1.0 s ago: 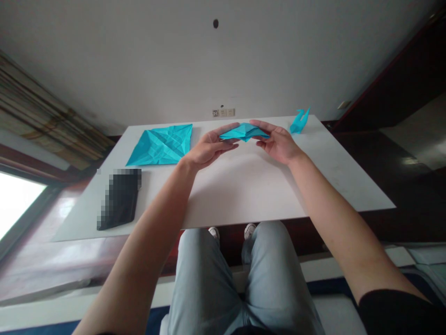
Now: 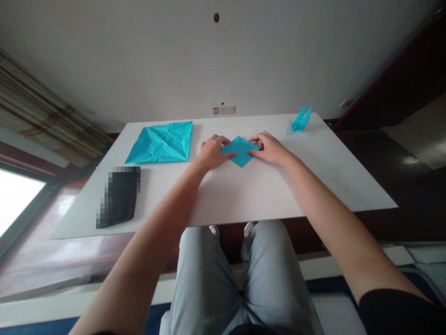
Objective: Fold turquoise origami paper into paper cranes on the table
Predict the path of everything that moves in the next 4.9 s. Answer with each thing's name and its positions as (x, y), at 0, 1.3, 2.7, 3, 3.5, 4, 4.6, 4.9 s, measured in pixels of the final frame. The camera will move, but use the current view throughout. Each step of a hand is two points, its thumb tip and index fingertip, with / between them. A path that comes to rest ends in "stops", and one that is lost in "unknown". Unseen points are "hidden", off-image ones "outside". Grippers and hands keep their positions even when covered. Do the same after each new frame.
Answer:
partly folded turquoise origami paper: (240, 151) (241, 150) (241, 157) (241, 157) (242, 156) (241, 156) (240, 142) (240, 137)
left hand: (233, 154)/(229, 145) (233, 153)/(238, 148) (234, 148)/(239, 144) (237, 156)/(240, 146) (239, 159)/(239, 144) (238, 160)/(233, 147) (241, 147)/(233, 144) (238, 142)/(232, 142)
right hand: (248, 153)/(248, 144) (247, 146)/(248, 137) (244, 158)/(239, 152) (244, 159)/(240, 148) (244, 159)/(242, 146) (245, 160)/(248, 152) (246, 147)/(251, 137) (245, 145)/(249, 136)

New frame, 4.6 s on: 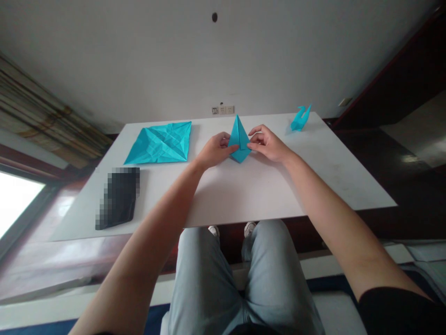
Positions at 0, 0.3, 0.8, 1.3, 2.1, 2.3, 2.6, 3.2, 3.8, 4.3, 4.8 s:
partly folded turquoise origami paper: (239, 141) (239, 137) (242, 131) (243, 129) (243, 143) (240, 157) stops
left hand: (240, 147)/(232, 144) (237, 141)/(231, 142) (242, 141)/(231, 143) (242, 146)/(237, 140) (240, 140)/(234, 131) (234, 154)/(234, 149) (238, 163)/(238, 152) (240, 152)/(238, 154) (236, 152)/(240, 151) (235, 156)/(237, 146) (238, 158)/(238, 155)
right hand: (245, 147)/(250, 137) (245, 145)/(248, 136) (244, 145)/(247, 141) (248, 138)/(253, 137) (245, 141)/(250, 130) (243, 156)/(245, 151) (243, 163)/(243, 155) (241, 163)/(243, 154) (243, 152)/(241, 148) (246, 151)/(245, 147) (244, 158)/(244, 149)

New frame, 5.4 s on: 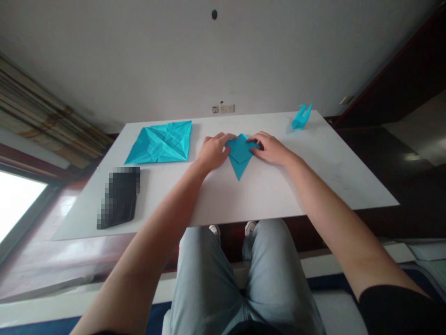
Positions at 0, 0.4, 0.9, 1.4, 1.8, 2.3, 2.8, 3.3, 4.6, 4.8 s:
left hand: (228, 148)/(237, 140) (233, 151)/(231, 142) (232, 151)/(230, 140) (232, 152)/(230, 139) (236, 157)/(231, 140) (236, 159)/(230, 146) (232, 154)/(225, 142) (236, 157)/(235, 151) (231, 137)/(232, 146) (243, 144)/(233, 147)
right hand: (249, 150)/(245, 144) (249, 150)/(246, 143) (248, 150)/(251, 146) (250, 152)/(251, 148) (248, 153)/(256, 151) (249, 162)/(252, 155) (248, 160)/(251, 154) (248, 159)/(251, 152) (242, 154)/(235, 142) (243, 151)/(235, 139)

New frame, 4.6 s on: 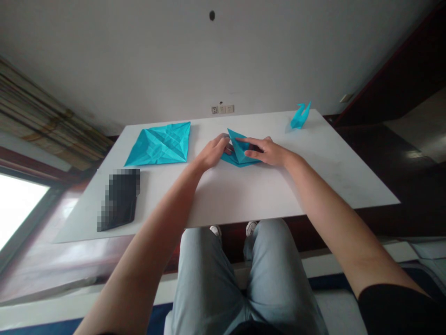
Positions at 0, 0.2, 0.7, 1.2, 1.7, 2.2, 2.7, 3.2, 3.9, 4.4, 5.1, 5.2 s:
partly folded turquoise origami paper: (240, 152) (241, 151) (242, 153) (243, 153) (244, 157) (243, 152) (242, 152) (241, 152) (231, 155) (231, 160) stops
left hand: (230, 138)/(231, 146) (242, 145)/(232, 147) (233, 148)/(226, 148) (237, 142)/(234, 142) (231, 167)/(233, 150) (241, 157)/(232, 154) (235, 160)/(229, 149) (236, 147)/(227, 147) (235, 130)/(228, 144) (240, 132)/(240, 138) (242, 139)/(238, 136) (243, 142)/(239, 137)
right hand: (241, 154)/(234, 142) (242, 151)/(234, 140) (247, 144)/(251, 143) (248, 151)/(252, 149) (248, 150)/(253, 148) (245, 154)/(251, 150) (250, 138)/(247, 147) (250, 143)/(246, 144) (239, 156)/(240, 154) (236, 158)/(242, 157) stops

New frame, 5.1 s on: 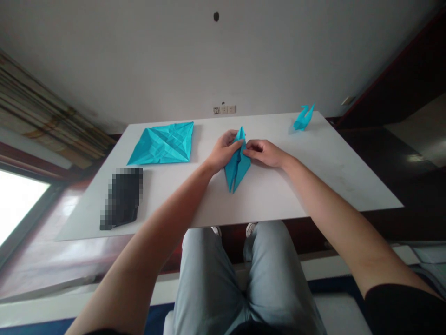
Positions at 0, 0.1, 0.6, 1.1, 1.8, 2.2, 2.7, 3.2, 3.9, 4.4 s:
partly folded turquoise origami paper: (237, 161) (237, 162) (241, 162) (239, 162) (241, 161) (242, 161) (246, 158) (242, 154) (242, 143) (247, 138)
left hand: (245, 140)/(241, 137) (246, 142)/(242, 137) (252, 150)/(243, 149) (252, 140)/(243, 139) (250, 168)/(240, 153) (251, 169)/(241, 154) (243, 154)/(238, 151) (235, 156)/(231, 152) (237, 140)/(229, 139) (240, 140)/(233, 137)
right hand: (240, 153)/(247, 155) (240, 156)/(247, 156) (242, 158)/(241, 157) (241, 153)/(244, 158) (245, 142)/(252, 144) (245, 140)/(252, 141) (247, 148)/(251, 147) (247, 155)/(251, 152) (246, 143)/(252, 141) (247, 138)/(253, 127)

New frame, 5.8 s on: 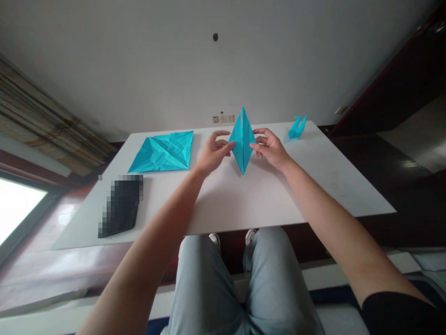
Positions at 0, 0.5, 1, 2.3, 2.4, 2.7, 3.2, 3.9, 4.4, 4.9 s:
partly folded turquoise origami paper: (242, 140) (239, 159) (239, 160) (241, 162) stops
left hand: (236, 142)/(229, 137) (235, 162)/(236, 158) (240, 160)/(235, 157) (240, 164)/(239, 157) (240, 164)/(239, 161) (240, 163)/(240, 163) (239, 162)/(239, 155) (242, 165)/(241, 168) (240, 168)/(230, 160) (238, 169)/(230, 162)
right hand: (248, 146)/(251, 135) (247, 164)/(242, 157) (243, 167)/(241, 164) (244, 161)/(242, 157) (243, 161)/(244, 160) (243, 161)/(244, 159) (242, 161)/(243, 159) (243, 164)/(248, 164) (245, 165)/(249, 157) (244, 168)/(250, 163)

